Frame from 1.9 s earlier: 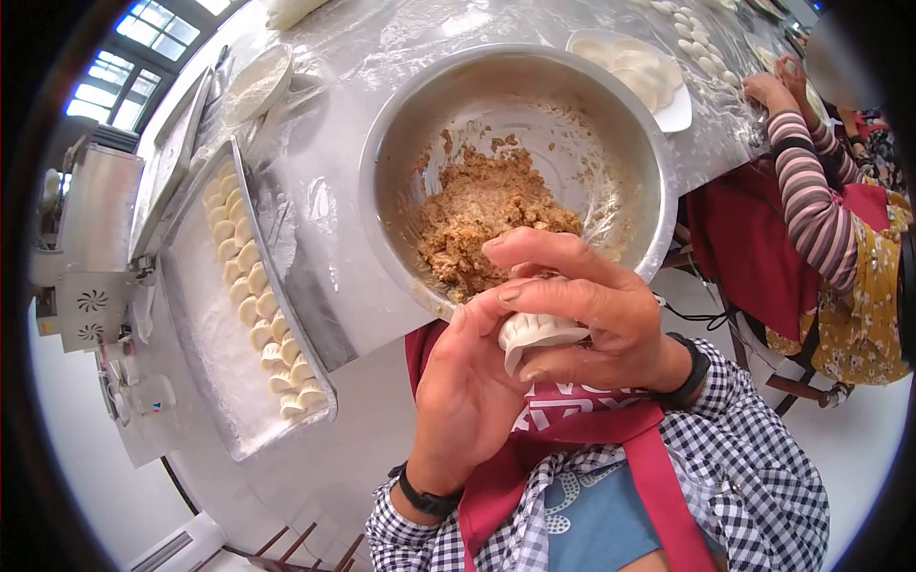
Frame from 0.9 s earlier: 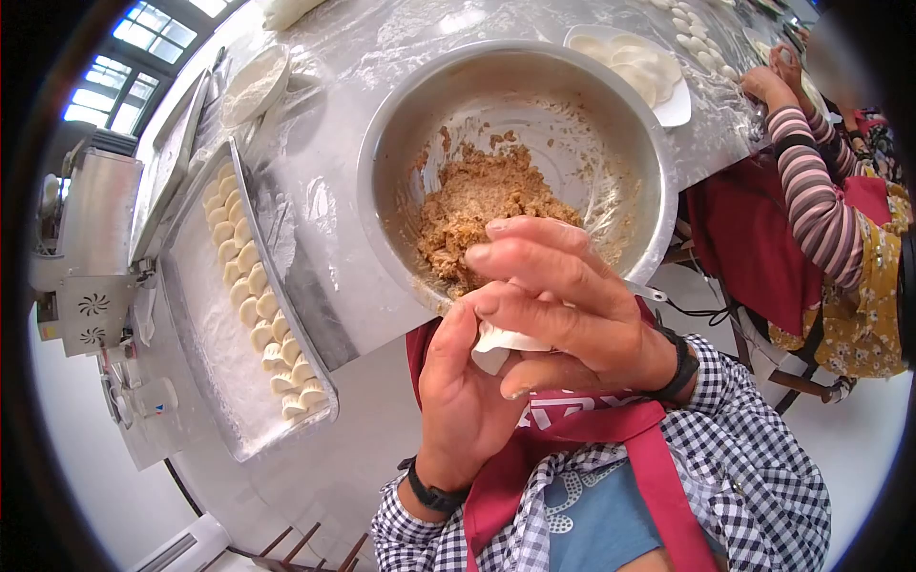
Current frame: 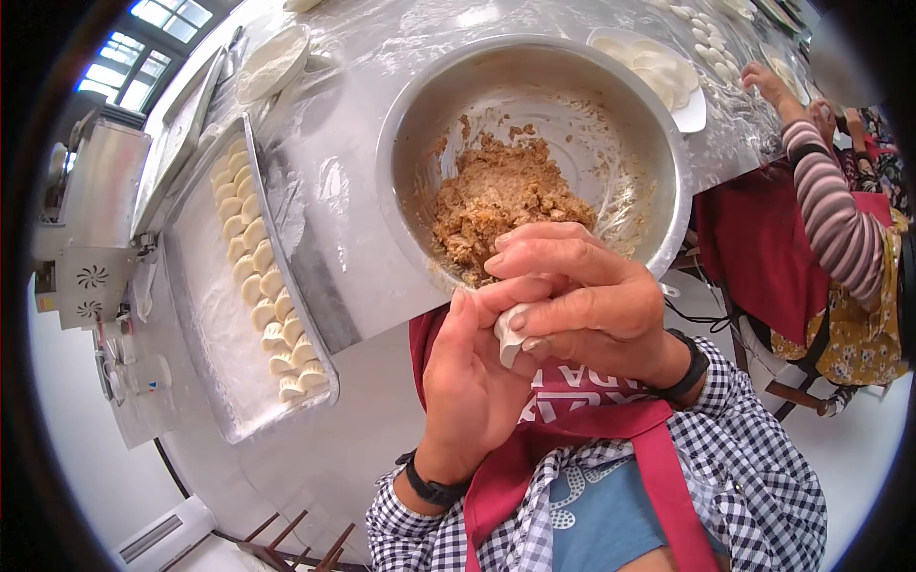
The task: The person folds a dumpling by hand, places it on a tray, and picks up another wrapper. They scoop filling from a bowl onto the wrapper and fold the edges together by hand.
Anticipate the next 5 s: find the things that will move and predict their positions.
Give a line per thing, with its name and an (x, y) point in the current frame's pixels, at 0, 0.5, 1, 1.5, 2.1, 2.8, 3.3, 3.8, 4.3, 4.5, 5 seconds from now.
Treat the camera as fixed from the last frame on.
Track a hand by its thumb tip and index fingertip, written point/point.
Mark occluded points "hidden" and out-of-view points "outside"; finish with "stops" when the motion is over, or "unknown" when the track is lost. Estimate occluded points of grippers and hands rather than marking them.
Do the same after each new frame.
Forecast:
pleated white dumpling: (515, 333) (532, 341) (534, 340) (233, 385) (247, 394) (270, 400) stops
round dumpling wrapper: hidden hidden hidden hidden hidden hidden (674, 80) (653, 88) (652, 88) (676, 67) (547, 292)
left hand: (450, 291)/(535, 274) (471, 299)/(561, 286) (477, 293)/(548, 274) (239, 388)/(230, 355) (251, 397)/(250, 380) (263, 406)/(268, 390) (282, 382)/(270, 356) (450, 344)/(458, 330) (451, 344)/(465, 333) (461, 341)/(472, 323) (507, 302)/(529, 257)
right hand: (525, 355)/(520, 318) (537, 360)/(540, 345) (543, 370)/(542, 353) (590, 364)/(603, 345) (758, 262)/(728, 266) (733, 209)/(717, 223) (762, 138)/(757, 130) (652, 76)/(650, 68) (650, 72)/(654, 69) (683, 56)/(687, 59) (628, 267)/(615, 236)

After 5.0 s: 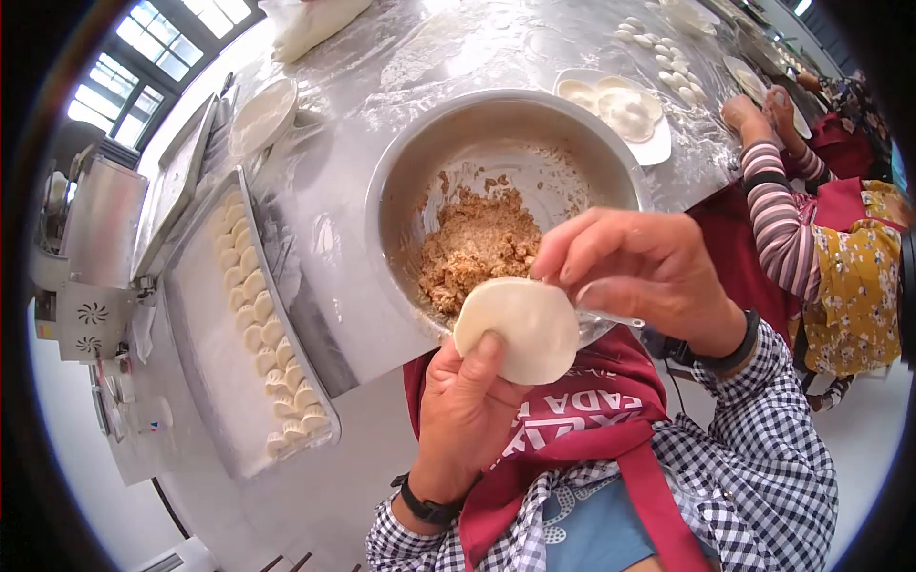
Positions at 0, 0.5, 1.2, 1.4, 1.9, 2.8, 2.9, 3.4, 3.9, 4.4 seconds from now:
round dumpling wrapper: (517, 330) (419, 365) (465, 381) (466, 376) (455, 395) (447, 382) (441, 386) (440, 387) (452, 372) (451, 374)
flat metal filling spatula: (604, 316) (573, 303) (523, 259) (520, 286) (558, 297) (494, 385) (491, 387) (489, 396) (537, 353) (539, 352)
left hand: (486, 341)/(505, 301) (423, 378)/(399, 347) (440, 372)/(445, 356) (440, 368)/(444, 354) (426, 386)/(433, 371) (408, 368)/(432, 342) (400, 375)/(421, 347) (397, 379)/(419, 343) (400, 362)/(428, 332) (398, 356)/(424, 328)
right hand: (584, 303)/(571, 278) (604, 331)/(602, 314) (543, 268)/(533, 257) (551, 296)/(542, 287) (576, 305)/(568, 292) (558, 412)/(543, 405) (558, 409)/(546, 404) (564, 420)/(544, 407) (586, 341)/(572, 337) (604, 326)/(588, 320)

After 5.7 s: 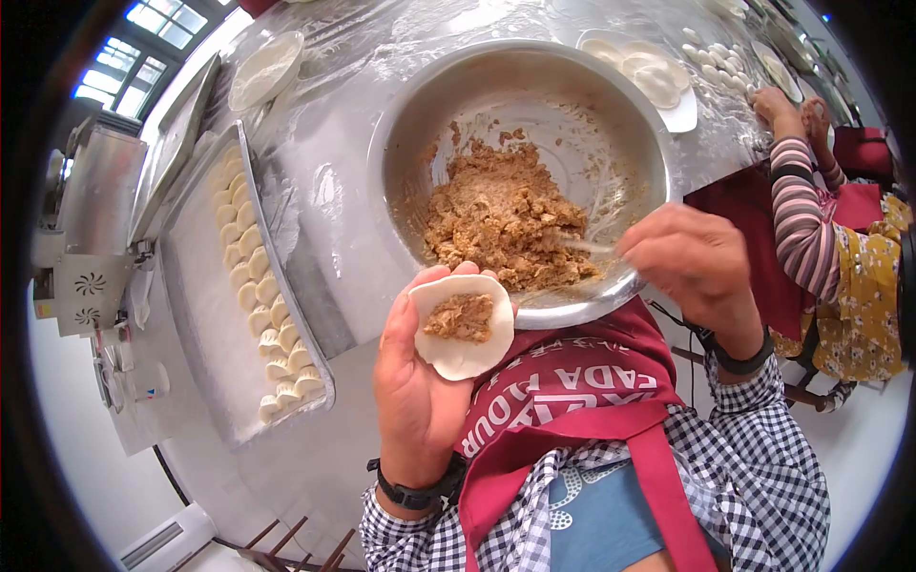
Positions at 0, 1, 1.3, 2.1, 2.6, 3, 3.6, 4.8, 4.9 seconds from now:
round dumpling wrapper: (461, 326) (488, 341) (503, 339) (488, 335) (495, 330) (491, 335) (496, 335) (503, 325) (505, 324)
flat metal filling spatula: (601, 249) (670, 282) stops
left hand: (401, 300)/(437, 266) (438, 312)/(477, 275) (542, 369)/(520, 284) (513, 352)/(476, 296) (533, 342)/(493, 285) (538, 340)/(483, 283) (531, 336)/(495, 268) (520, 336)/(495, 278) (518, 333)/(491, 275)
right hand: (641, 267)/(641, 260) (531, 363)/(528, 345) (529, 343)/(539, 318) (530, 342)/(536, 298) (530, 334)/(538, 296) (532, 336)/(543, 302) (516, 349)/(524, 314) (514, 322)/(531, 305) (516, 343)/(529, 309)

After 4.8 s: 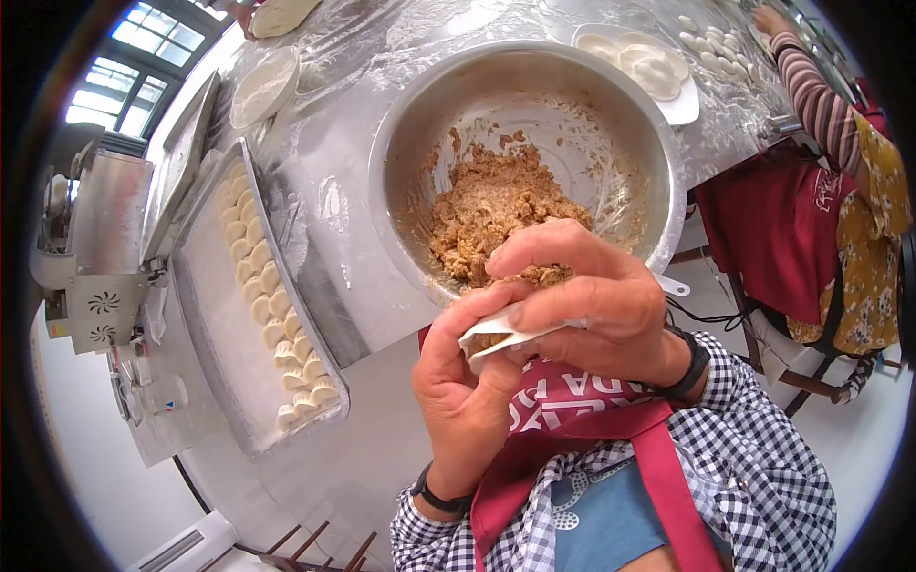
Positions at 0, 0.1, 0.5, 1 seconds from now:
right hand: (511, 333)/(527, 316) (515, 353)/(526, 320) (515, 349)/(520, 308) (510, 334)/(521, 317)

